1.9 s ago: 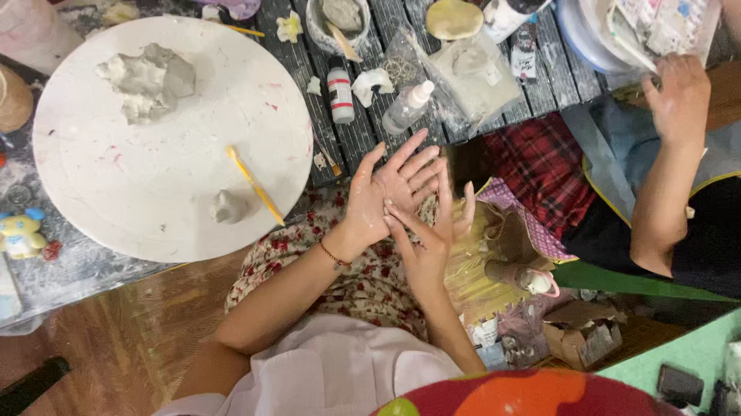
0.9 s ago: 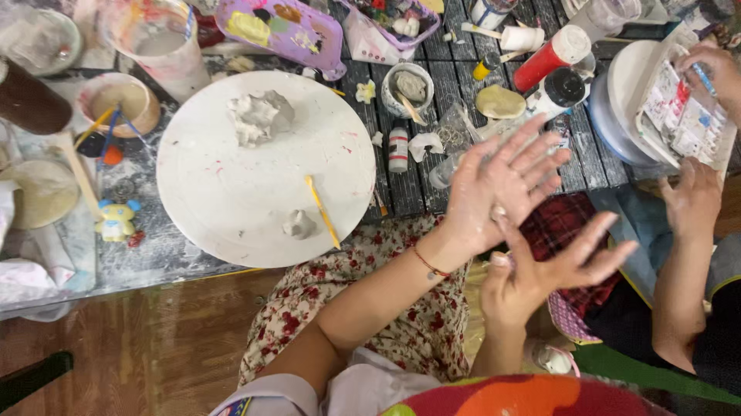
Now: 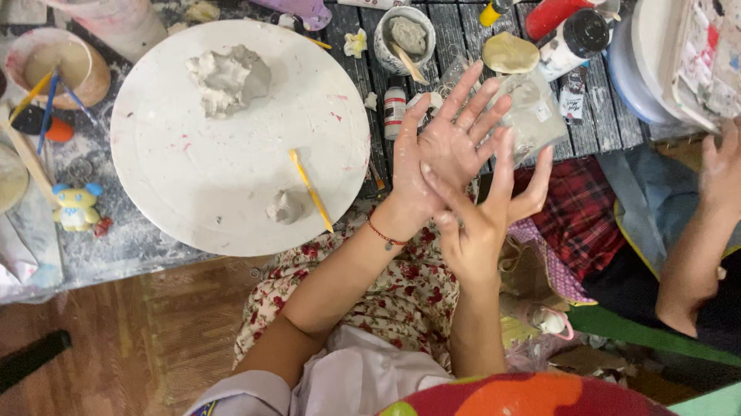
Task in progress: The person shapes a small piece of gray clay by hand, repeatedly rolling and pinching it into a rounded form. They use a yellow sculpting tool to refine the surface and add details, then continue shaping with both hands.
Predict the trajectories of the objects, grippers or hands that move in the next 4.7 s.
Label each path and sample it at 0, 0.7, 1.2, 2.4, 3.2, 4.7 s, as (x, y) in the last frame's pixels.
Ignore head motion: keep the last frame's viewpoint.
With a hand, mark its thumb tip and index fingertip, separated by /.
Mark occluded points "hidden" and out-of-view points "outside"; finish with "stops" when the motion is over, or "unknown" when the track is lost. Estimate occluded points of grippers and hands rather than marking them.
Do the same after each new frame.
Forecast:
tiny gray clay piece: (425, 169) (417, 183) (423, 167) (435, 158) (425, 141) (417, 182)
left hand: (423, 96)/(475, 74) (404, 95)/(463, 73) (413, 98)/(476, 80) (422, 82)/(478, 66) (390, 63)/(450, 32) (377, 98)/(451, 81)
right hand: (440, 206)/(430, 174) (421, 227)/(423, 185) (420, 216)/(424, 172) (433, 169)/(442, 163) (424, 178)/(427, 150) (411, 194)/(424, 177)

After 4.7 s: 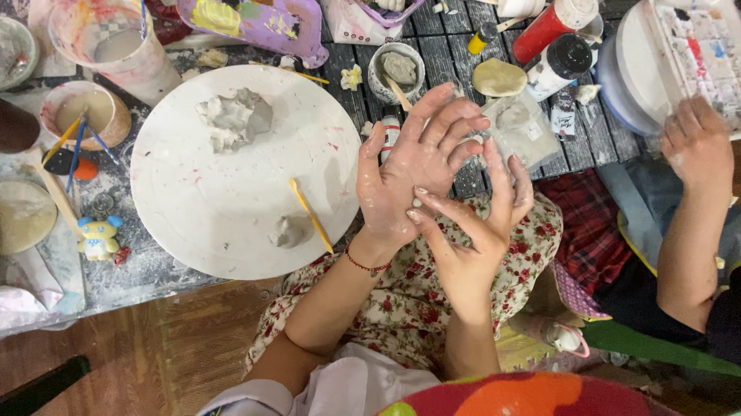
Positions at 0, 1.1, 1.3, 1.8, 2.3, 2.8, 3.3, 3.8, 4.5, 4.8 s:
tiny gray clay piece: (417, 202) (434, 208) (438, 211) (442, 217) (456, 204) (491, 222) (420, 164) (353, 141) (379, 154) (392, 137)
left hand: (375, 125)/(443, 107) (413, 139)/(470, 128) (413, 150)/(479, 129) (432, 167)/(494, 147) (439, 136)/(499, 114) (471, 231)/(487, 215) (404, 179)/(417, 169) (351, 162)/(350, 152) (370, 173)/(377, 164) (384, 151)/(391, 146)
right hand: (412, 214)/(424, 197) (432, 205)/(477, 194) (434, 209)/(471, 202) (435, 219)/(454, 209) (449, 202)/(466, 200) (465, 213)/(496, 222) (392, 189)/(428, 170) (353, 165)/(357, 137) (380, 169)/(390, 152) (390, 154)/(399, 136)

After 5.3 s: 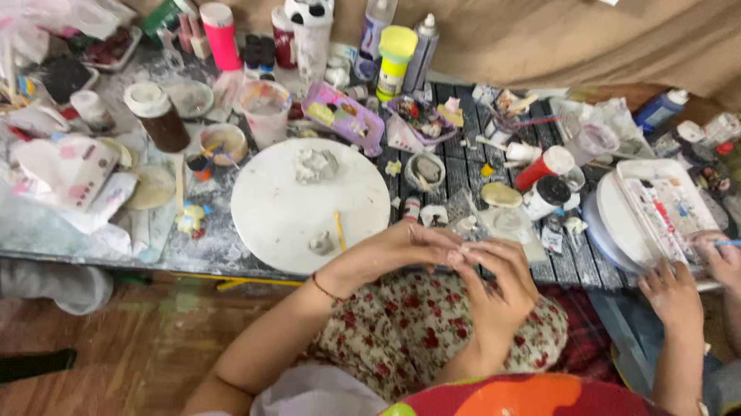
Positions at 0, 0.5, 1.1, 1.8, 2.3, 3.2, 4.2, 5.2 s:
tiny gray clay piece: (463, 250) (453, 246) (465, 235) (467, 261) (455, 278) (442, 267) (440, 271) (432, 272)
left hand: (452, 258)/(466, 260) (446, 261)/(450, 250) (435, 231)/(449, 214) (446, 266)/(458, 257) (444, 285)/(450, 277) (431, 276)/(436, 268) (427, 276)/(437, 270) (422, 284)/(430, 275)
right hand: (454, 256)/(472, 250) (455, 263)/(462, 248) (461, 239)/(468, 233) (461, 259)/(476, 253) (442, 280)/(459, 273) (435, 276)/(447, 266) (426, 275)/(447, 271) (421, 280)/(437, 271)

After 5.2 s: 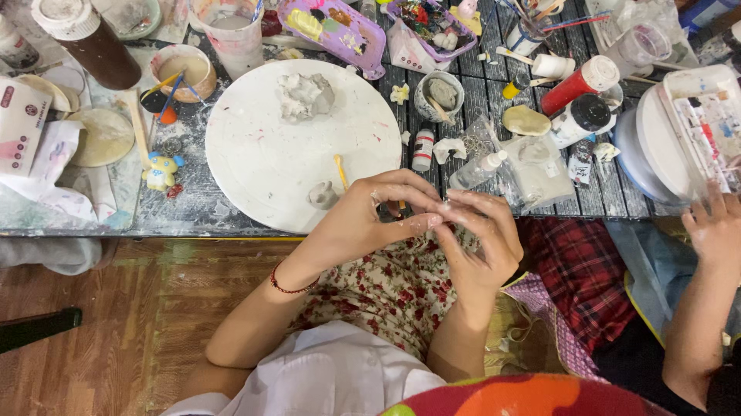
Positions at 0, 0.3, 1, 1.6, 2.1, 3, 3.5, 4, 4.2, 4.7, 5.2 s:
tiny gray clay piece: (443, 210) (438, 209) (443, 230) (442, 229) (447, 225) (432, 216) (426, 219) (330, 166) (337, 181) (382, 211) (412, 210)
yellow sculpting tool: (342, 174) (342, 174) (342, 174) (342, 174) (342, 174) (342, 174) (342, 174) (342, 174) (342, 174) (341, 175) (398, 164)
left hand: (433, 225)/(441, 214) (430, 223)/(434, 213) (430, 239)/(440, 229) (426, 224)/(439, 223) (421, 209)/(430, 207) (424, 233)/(430, 223) (414, 223)/(421, 212) (334, 174)/(332, 152) (340, 188)/(334, 169) (375, 221)/(381, 198) (407, 219)/(419, 205)
right hand: (430, 219)/(448, 209) (428, 216)/(445, 209) (428, 237)/(449, 227) (428, 232)/(453, 224) (436, 223)/(461, 223) (421, 223)/(440, 211) (427, 225)/(451, 211) (393, 199)/(403, 173) (352, 225)/(363, 186) (385, 220)/(381, 196) (435, 182)/(436, 170)

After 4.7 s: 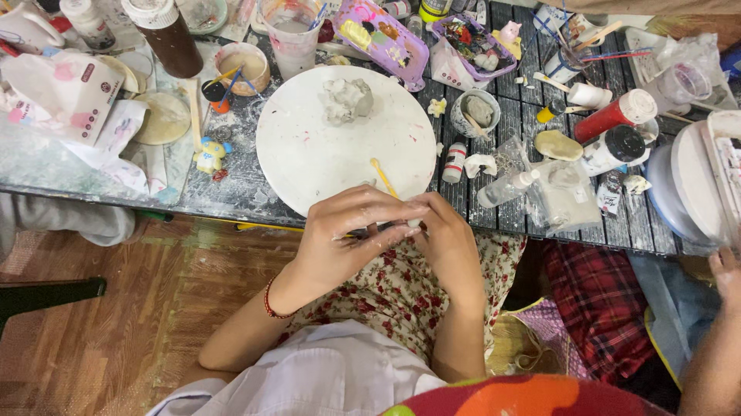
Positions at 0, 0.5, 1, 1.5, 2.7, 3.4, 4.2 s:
tiny gray clay piece: (415, 222) (443, 224) (463, 230) (454, 234) (444, 243) (448, 242) (451, 246)
yellow sculpting tool: (387, 183) (443, 179) (533, 239) (508, 258) (499, 265) (513, 273) (514, 265)
left hand: (406, 231)/(416, 209) (437, 232)/(450, 220) (454, 237)/(471, 225) (449, 248)/(467, 224) (439, 254)/(447, 232) (439, 252)/(449, 230) (440, 255)/(454, 236)
right hand: (409, 232)/(409, 208) (465, 200)/(467, 188) (549, 258)/(551, 256) (544, 280)/(531, 266) (503, 270)/(524, 267) (512, 274)/(537, 274) (512, 270)/(537, 269)

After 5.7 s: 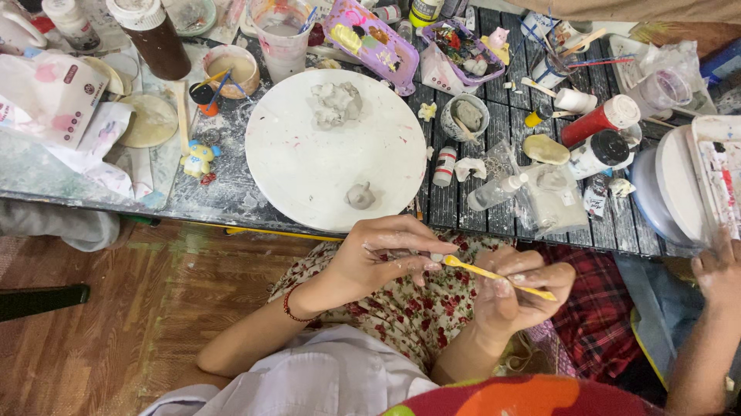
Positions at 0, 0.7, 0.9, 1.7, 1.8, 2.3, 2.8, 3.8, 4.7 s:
tiny gray clay piece: (437, 257) (434, 252) (434, 250) (394, 203) (400, 205) (411, 215) (412, 213) (334, 195) (336, 201)
yellow sculpting tool: (499, 277) (489, 273) (498, 268) (401, 172) (401, 172) (401, 172) (401, 172) (401, 172) hidden
small clear spray bottle: (496, 192) (496, 192) (496, 192) (496, 192) (496, 192) (492, 224) (456, 271) (504, 193) (504, 193)
left hand: (428, 264)/(450, 248) (428, 263)/(447, 244) (429, 260)/(447, 241) (387, 214)/(403, 190) (393, 217)/(410, 193) (402, 224)/(420, 204) (406, 225)/(423, 203) (333, 205)/(340, 182) (337, 213)/(343, 189)
right hand: (683, 243)/(689, 237) (688, 236)/(695, 233) (523, 266)/(535, 261) (436, 184)/(446, 169) (499, 188)/(522, 182) (481, 217)/(544, 210) (432, 271)/(464, 252) (486, 192)/(545, 206) (369, 216)/(353, 187)

